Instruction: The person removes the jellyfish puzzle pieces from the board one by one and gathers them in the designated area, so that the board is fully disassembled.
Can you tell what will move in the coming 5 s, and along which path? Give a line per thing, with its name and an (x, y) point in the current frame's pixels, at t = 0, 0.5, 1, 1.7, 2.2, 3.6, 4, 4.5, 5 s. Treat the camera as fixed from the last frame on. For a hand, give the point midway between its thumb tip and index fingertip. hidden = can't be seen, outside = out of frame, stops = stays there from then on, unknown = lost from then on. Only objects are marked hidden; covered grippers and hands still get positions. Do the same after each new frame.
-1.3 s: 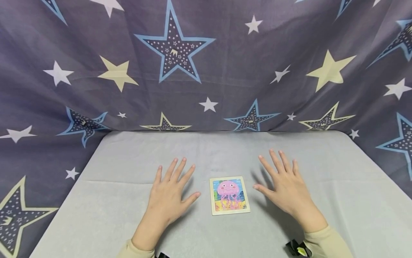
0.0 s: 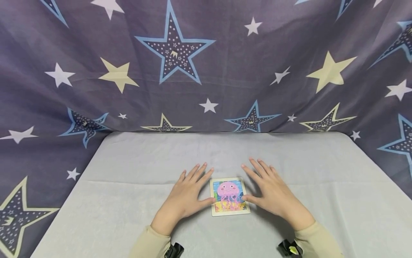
left hand: (210, 183) (211, 190) (211, 194) (211, 202) (211, 203) stops
right hand: (238, 181) (231, 183) (224, 187) (225, 190) (223, 189) (212, 187) stops

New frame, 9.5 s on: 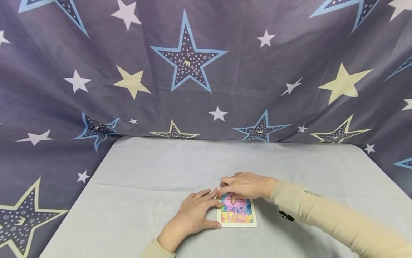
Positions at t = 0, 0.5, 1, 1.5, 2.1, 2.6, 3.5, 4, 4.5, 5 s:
right hand: (220, 201) (219, 202) (218, 201) (220, 198) (220, 197) (221, 195) (225, 192) (223, 192) stops

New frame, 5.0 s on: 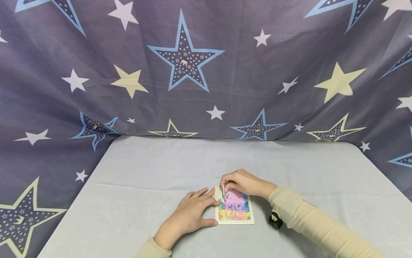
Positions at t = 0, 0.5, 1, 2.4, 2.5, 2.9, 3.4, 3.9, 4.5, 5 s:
blue and pink corner puzzle piece: (224, 193) (225, 193) (223, 194) (224, 193) (225, 193) (224, 192) (223, 193) (224, 192) (228, 191) (249, 175)
right hand: (219, 190) (217, 190) (216, 191) (218, 189) (218, 188) (219, 187) (218, 188) (219, 189) (224, 186) (244, 171)

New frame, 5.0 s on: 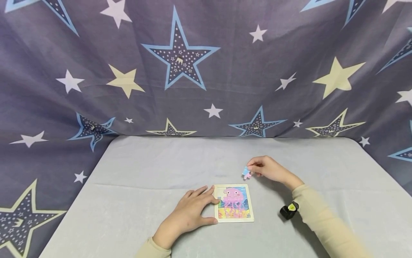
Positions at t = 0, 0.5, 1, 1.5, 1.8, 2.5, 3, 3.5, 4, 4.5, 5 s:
blue and pink corner puzzle piece: (247, 173) (260, 162) stops
right hand: (243, 169) (254, 157) (251, 157) (249, 160) (243, 169) (225, 190) stops

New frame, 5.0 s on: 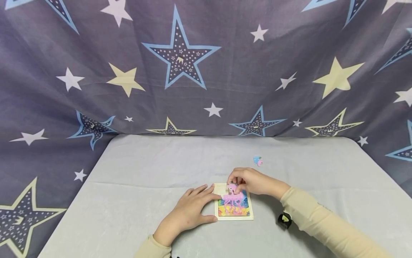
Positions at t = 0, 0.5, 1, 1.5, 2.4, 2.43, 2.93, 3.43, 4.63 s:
pink puzzle piece with jellyfish eyes: (233, 188) (233, 189) (232, 189) (236, 189) (239, 181) (241, 181) (257, 174) (269, 164) (268, 161)
right hand: (227, 188) (226, 187) (226, 187) (232, 186) (236, 179) (237, 179) (252, 172) (265, 161) (262, 157)

